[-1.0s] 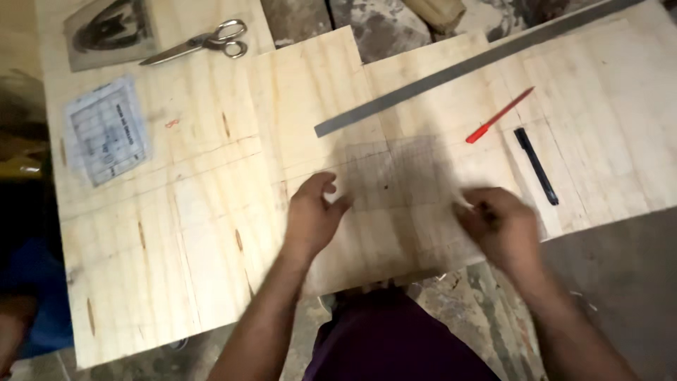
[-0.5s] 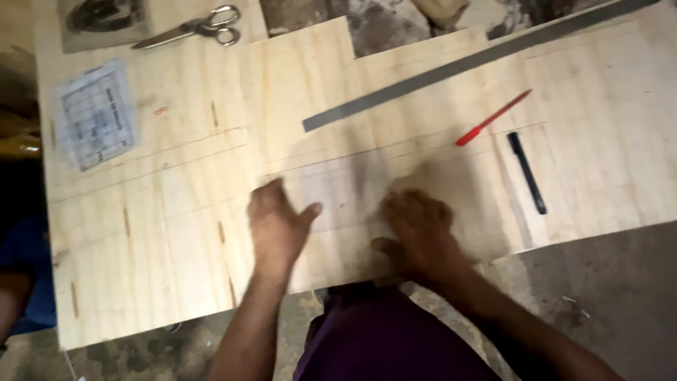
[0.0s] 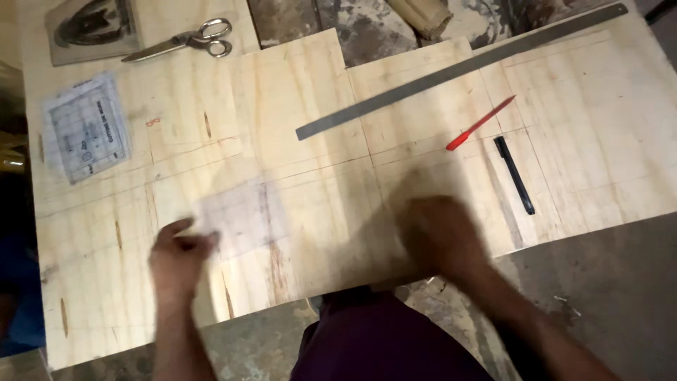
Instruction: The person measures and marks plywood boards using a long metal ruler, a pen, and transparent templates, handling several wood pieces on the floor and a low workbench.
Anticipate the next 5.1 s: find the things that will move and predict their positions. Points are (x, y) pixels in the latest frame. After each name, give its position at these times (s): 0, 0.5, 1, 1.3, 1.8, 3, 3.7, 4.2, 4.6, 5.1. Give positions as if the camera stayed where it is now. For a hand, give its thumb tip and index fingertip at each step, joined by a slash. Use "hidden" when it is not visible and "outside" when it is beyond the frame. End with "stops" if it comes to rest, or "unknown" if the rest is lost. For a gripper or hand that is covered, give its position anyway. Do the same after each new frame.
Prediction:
transparent plastic template sheet: (241, 217) (150, 228) stops
long metal ruler: (465, 68) (465, 68) (456, 70) (465, 64) (437, 94) (159, 194) (187, 202) stops
red pen: (480, 123) (480, 123) (480, 123) (476, 131) (457, 156) (198, 185) stops
black marker: (514, 175) (519, 158) (487, 134) (484, 150) (472, 178) (189, 197) stops
stepped plywood board: (439, 164) (439, 164) (439, 164) (439, 164) (439, 164) (439, 164) (439, 164) (462, 177) (461, 175) (457, 189)
left hand: (216, 238)/(189, 223) (124, 242)/(95, 239) (342, 135)/(327, 119) (353, 132)/(339, 121) (328, 166)/(325, 159) (199, 323)/(182, 303) (275, 294)/(258, 261) (296, 296)/(268, 262) (294, 292)/(272, 276) (287, 307)/(266, 288)
right hand: (401, 234)/(407, 225) (512, 164)/(530, 165) (464, 125)/(498, 143) (478, 144)/(497, 146) (464, 172)/(477, 183) (255, 189)/(264, 170) (613, 247)/(629, 247) (665, 165)/outside (654, 173)/outside unknown

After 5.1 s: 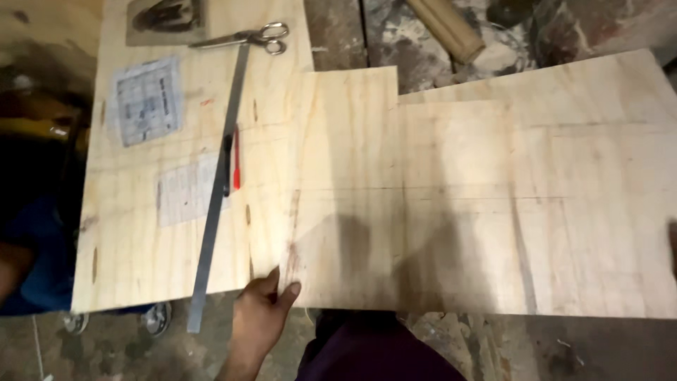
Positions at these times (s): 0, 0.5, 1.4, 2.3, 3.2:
stepped plywood board: (476, 206) (450, 191) (404, 299) (281, 244) (222, 278)
left hand: (296, 287)/(279, 266) (347, 336)/(346, 329) outside outside outside

